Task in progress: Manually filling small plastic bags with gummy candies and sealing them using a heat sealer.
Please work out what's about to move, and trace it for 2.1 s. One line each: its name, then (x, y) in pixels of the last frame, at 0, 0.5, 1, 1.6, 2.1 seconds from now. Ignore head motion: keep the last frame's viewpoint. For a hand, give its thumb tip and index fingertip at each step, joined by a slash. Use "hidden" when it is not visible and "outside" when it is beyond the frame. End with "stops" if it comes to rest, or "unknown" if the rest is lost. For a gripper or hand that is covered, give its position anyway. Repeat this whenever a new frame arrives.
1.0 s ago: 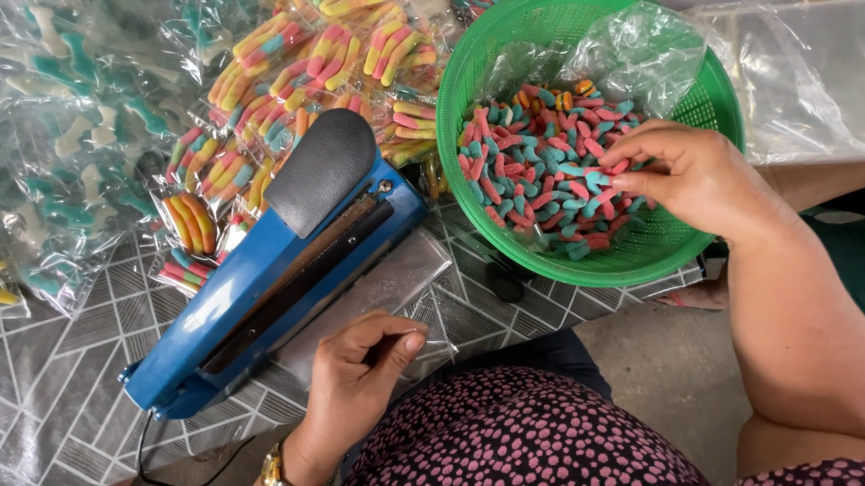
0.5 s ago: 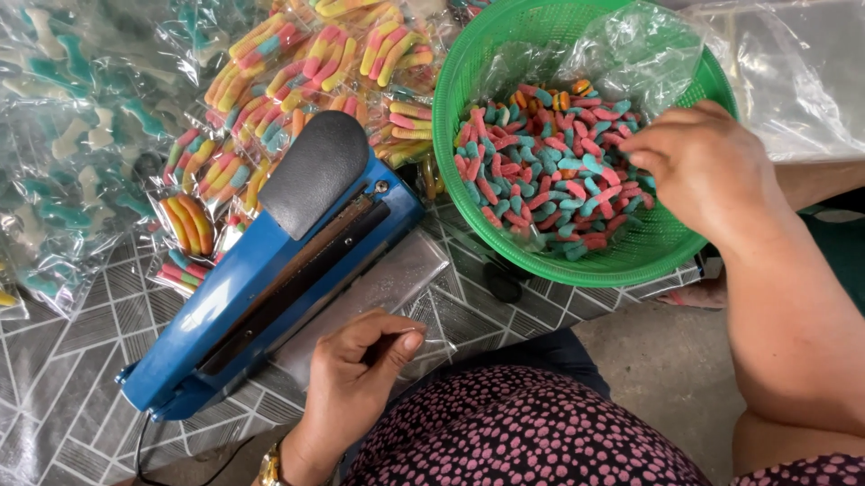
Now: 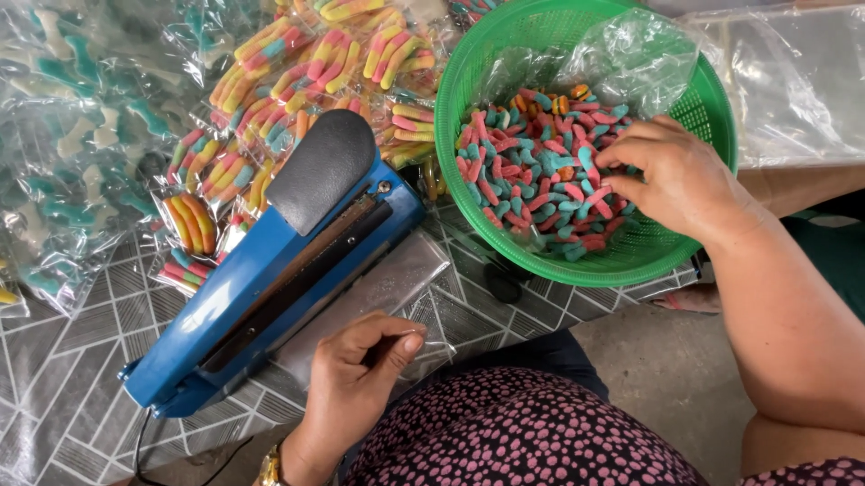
a few pink and blue gummy worms: (608, 173) (603, 173) (623, 154) (606, 160) (593, 165)
left hand: (418, 339)/(425, 332) (418, 339)/(425, 332) (399, 330)/(413, 325) (411, 335)/(424, 327) (414, 333)/(425, 324)
right hand: (608, 187)/(597, 168) (601, 191)/(593, 167) (631, 165)/(620, 144) (601, 187)/(560, 166) (589, 177)/(581, 159)

